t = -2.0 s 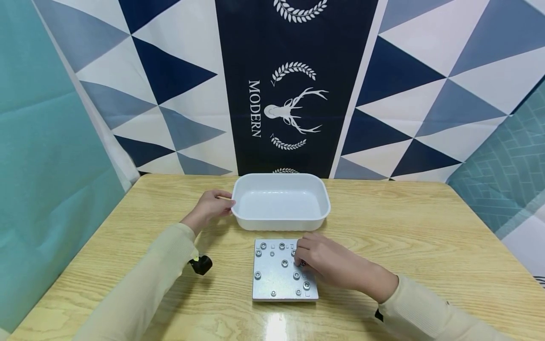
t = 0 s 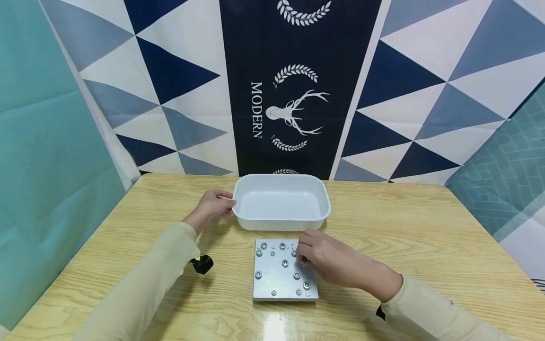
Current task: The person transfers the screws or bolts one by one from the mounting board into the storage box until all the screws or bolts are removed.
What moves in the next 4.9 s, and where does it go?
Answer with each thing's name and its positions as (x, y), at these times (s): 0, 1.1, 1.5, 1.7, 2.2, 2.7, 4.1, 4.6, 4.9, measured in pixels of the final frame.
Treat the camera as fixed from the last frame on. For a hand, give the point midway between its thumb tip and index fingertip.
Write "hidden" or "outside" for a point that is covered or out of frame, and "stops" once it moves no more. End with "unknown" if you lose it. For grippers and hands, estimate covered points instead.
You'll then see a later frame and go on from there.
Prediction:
silver bolt: (304, 260) (302, 264) (298, 256) (295, 251) (297, 237) (316, 218) (300, 188) (288, 187) (272, 210)
right hand: (311, 264) (311, 260) (308, 251) (308, 245) (311, 231) (311, 211) (295, 180) (290, 179) (289, 186)

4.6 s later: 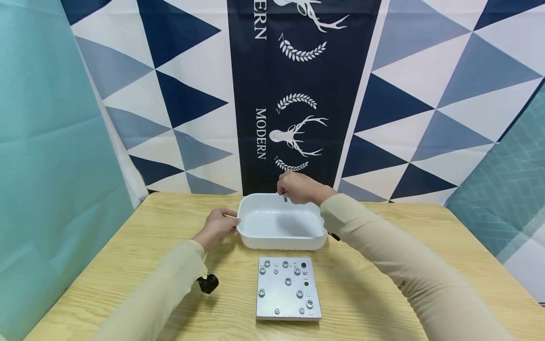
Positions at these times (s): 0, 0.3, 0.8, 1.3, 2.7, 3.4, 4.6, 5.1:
silver bolt: (285, 198) (278, 232) stops
right hand: (292, 195) (291, 202) (292, 224) (298, 245) (310, 267) (310, 264) (310, 261) (310, 259)

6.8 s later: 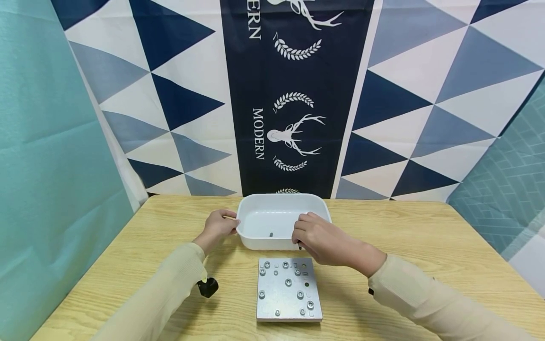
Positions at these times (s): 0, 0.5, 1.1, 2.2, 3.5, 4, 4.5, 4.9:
black bolt: (300, 246) (300, 234) (296, 224) (287, 204) (281, 217) stops
right hand: (306, 242) (306, 231) (303, 221) (293, 199) (291, 196) (298, 216) (306, 248) (312, 271)

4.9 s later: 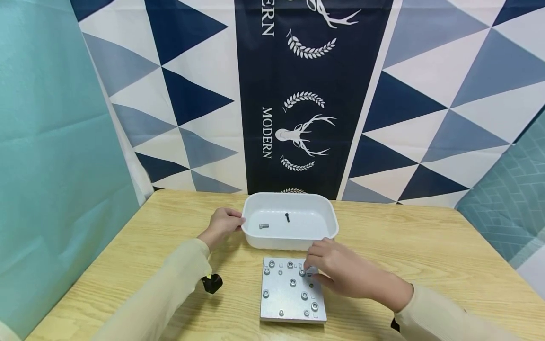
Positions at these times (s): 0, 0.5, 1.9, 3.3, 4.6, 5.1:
right hand: (318, 274) (320, 297) (321, 309) stops

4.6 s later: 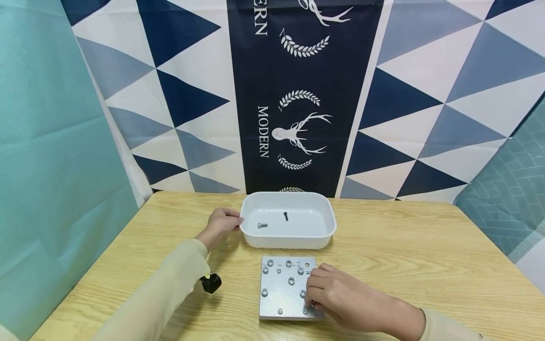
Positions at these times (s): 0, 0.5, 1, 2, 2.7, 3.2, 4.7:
silver bolt: (313, 304) (313, 303) (313, 303) (314, 301) (315, 294) (316, 288) (315, 251)
right hand: (320, 305) (319, 304) (319, 304) (320, 304) (323, 295) (324, 288) (324, 251)

